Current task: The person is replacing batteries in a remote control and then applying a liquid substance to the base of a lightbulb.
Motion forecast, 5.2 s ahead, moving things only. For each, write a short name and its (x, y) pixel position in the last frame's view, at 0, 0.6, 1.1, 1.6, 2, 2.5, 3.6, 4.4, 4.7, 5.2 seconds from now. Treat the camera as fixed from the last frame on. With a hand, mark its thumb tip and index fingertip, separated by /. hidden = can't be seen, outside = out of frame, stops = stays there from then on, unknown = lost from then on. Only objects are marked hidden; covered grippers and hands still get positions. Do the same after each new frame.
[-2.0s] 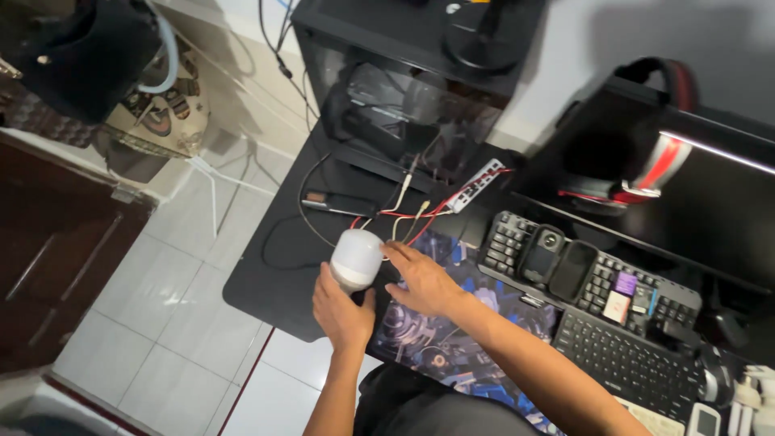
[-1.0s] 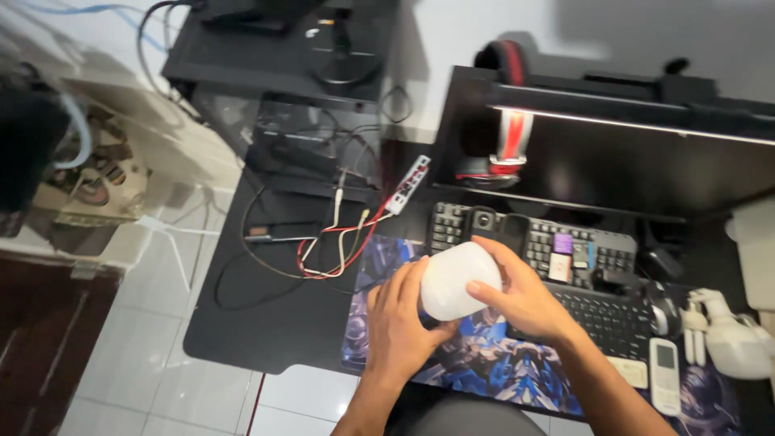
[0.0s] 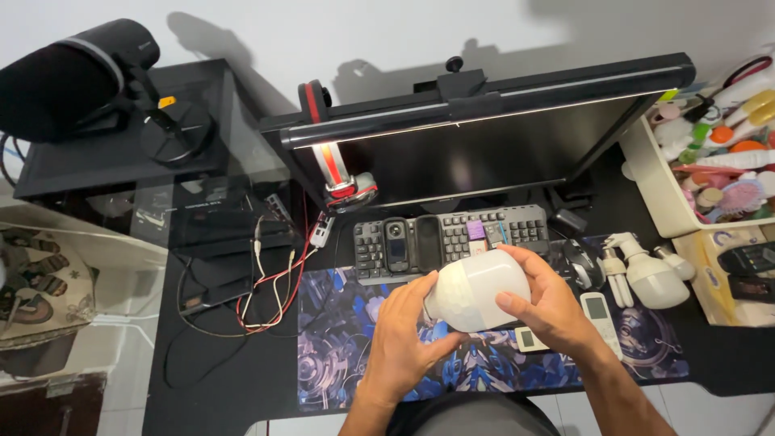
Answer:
large white LED bulb: (480, 291) (464, 297) (466, 308) (459, 312) (454, 307) (459, 308) (453, 303) (463, 312) (460, 310) (467, 317)
white socket adapter with red switch: (429, 309) (393, 313) (394, 319) (388, 318) (384, 323) (388, 320) (382, 314) (392, 325) (390, 318) (399, 332)
left hand: (462, 339)/(431, 274) (392, 306)/(404, 302) (392, 311)/(399, 306) (381, 310)/(397, 311) (381, 313)/(390, 308) (381, 311)/(397, 313) (375, 307)/(393, 310) (392, 317)/(397, 310) (382, 306)/(400, 311) (400, 328)/(400, 315)
right hand: (500, 297)/(497, 252) (503, 296)/(489, 252) (503, 289)/(482, 271) (491, 348)/(477, 269) (527, 282)/(474, 269) (484, 322)/(474, 265) (472, 319)/(469, 259) (495, 282)/(463, 290) (486, 332)/(470, 269) (511, 272)/(467, 303)

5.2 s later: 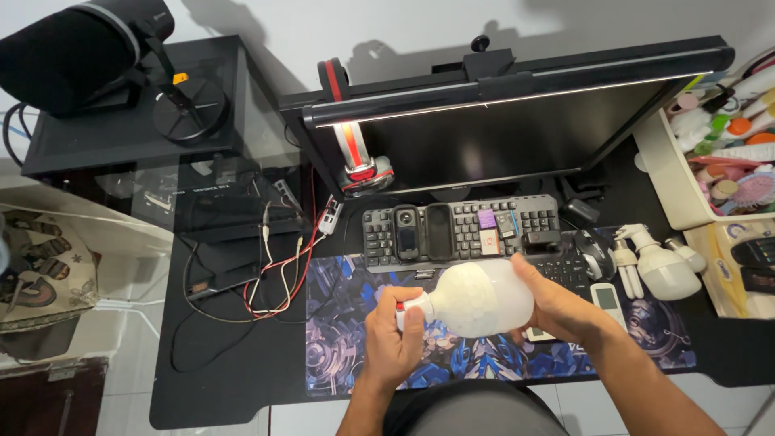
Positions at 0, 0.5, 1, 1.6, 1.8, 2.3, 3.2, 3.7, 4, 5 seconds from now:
white socket adapter with red switch: (414, 310) (404, 296) (414, 309) (403, 294) (405, 297) (404, 298) (406, 300) (403, 297) (402, 297) (411, 299)
left hand: (416, 306)/(415, 294) (396, 285)/(413, 291) (417, 303)/(415, 292) (395, 281)/(413, 290) (402, 286)/(410, 286) (399, 286)/(410, 287) (407, 293)/(409, 286) (399, 286)/(411, 290) (395, 285)/(412, 293) (392, 281)/(418, 296)
right hand: (526, 254)/(479, 286) (501, 315)/(488, 248) (526, 253)/(482, 275) (499, 323)/(492, 246) (537, 269)/(486, 257) (506, 280)/(492, 244) (536, 257)/(490, 248) (508, 328)/(491, 242) (507, 335)/(488, 250) (512, 341)/(504, 264)

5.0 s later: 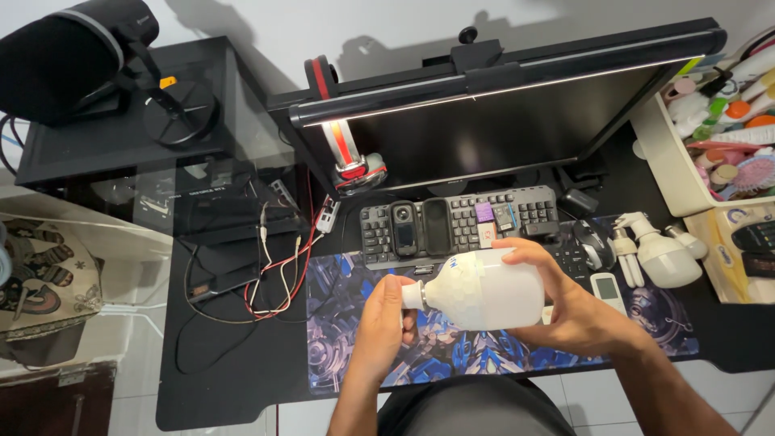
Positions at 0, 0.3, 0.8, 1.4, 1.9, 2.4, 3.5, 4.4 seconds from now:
large white LED bulb: (486, 289) (482, 287) (490, 296) (487, 289) (505, 279) (540, 267) (612, 263) (655, 177)
white socket adapter with red switch: (409, 296) (408, 292) (412, 300) (400, 296) (389, 290) (376, 283) (458, 267) (533, 255)
left hand: (389, 278)/(417, 292) (393, 278)/(413, 292) (405, 289)/(414, 293) (385, 278)/(406, 292) (381, 292)/(394, 282) (376, 292)/(372, 270) (466, 281)/(457, 256) (540, 269)/(527, 245)
right hand: (511, 335)/(501, 257) (510, 343)/(500, 260) (530, 271)/(504, 282) (518, 334)/(497, 254) (540, 319)/(521, 239) (572, 299)/(557, 226) (661, 282)/(657, 247) (658, 191)/(717, 169)

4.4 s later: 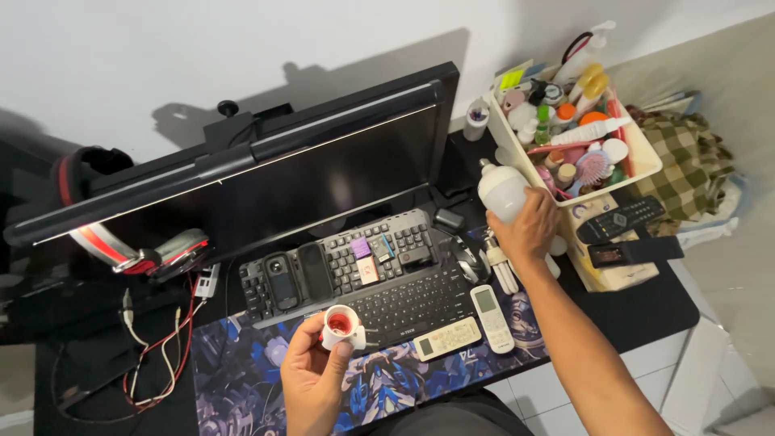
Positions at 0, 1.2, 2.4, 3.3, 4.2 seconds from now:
white socket adapter with red switch: (343, 327) (335, 334) (387, 337) (271, 358) (201, 409)
small white LED bulb: (557, 245) hidden (539, 231) (413, 274) (311, 354)
left hand: (348, 343)/(338, 316) (340, 348)/(331, 322) (392, 355)/(387, 323) (272, 371)/(273, 339) (196, 422)/(198, 388)
right hand: (490, 215)/(527, 189) (519, 203)/(543, 177) (549, 239)/(543, 225) (380, 309)/(381, 272) (256, 418)/(237, 372)

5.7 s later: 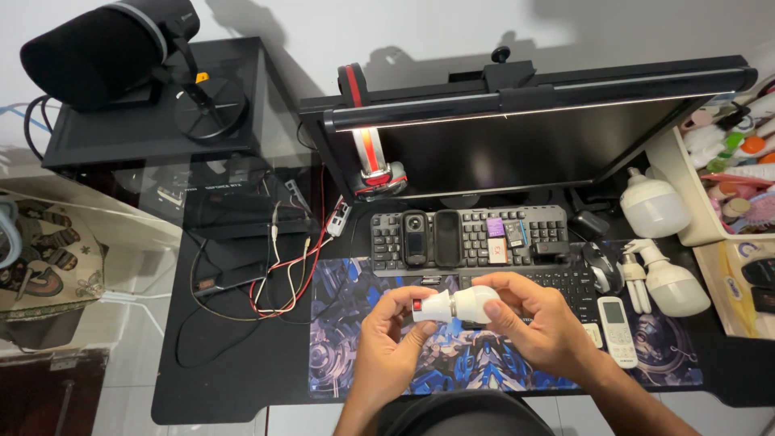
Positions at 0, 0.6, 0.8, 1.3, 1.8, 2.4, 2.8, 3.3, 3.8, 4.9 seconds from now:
white socket adapter with red switch: (432, 309) (429, 305) (427, 305) (440, 312) (427, 303) (439, 308) (431, 304) (441, 304) (442, 299) (448, 301)
small white LED bulb: (475, 304) (472, 299) (470, 302) (482, 307) (467, 298) (481, 304) (467, 295) (477, 298) (482, 295) (489, 295)
left hand: (437, 324)/(431, 294) (431, 315)/(429, 289) (429, 314)/(430, 291) (443, 331)/(439, 299) (425, 308)/(431, 293) (442, 326)/(438, 293) (430, 310)/(438, 288) (446, 312)/(456, 289) (441, 308)/(449, 286) (451, 314)/(451, 286)
right hand: (487, 308)/(475, 285) (476, 334)/(477, 266) (478, 327)/(473, 276) (490, 305)/(490, 309) (476, 333)/(470, 278) (490, 314)/(478, 282) (488, 335)/(490, 261) (484, 327)/(475, 280) (489, 316)/(500, 251) (495, 312)/(494, 269)

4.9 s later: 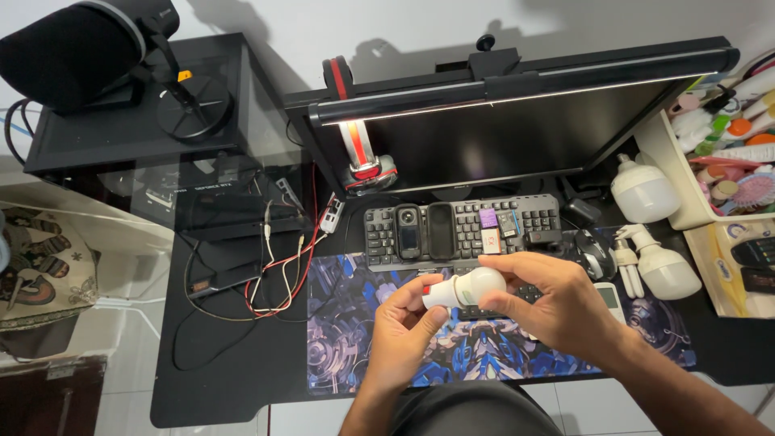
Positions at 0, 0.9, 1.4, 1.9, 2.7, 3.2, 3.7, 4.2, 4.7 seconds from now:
right hand: (486, 303)/(484, 261) (485, 324)/(473, 269) (483, 320)/(475, 266) (482, 318)/(476, 267) (478, 319)/(469, 270) (475, 319)/(468, 270) (477, 321)/(470, 272) (476, 322)/(468, 272) (477, 320)/(472, 267)

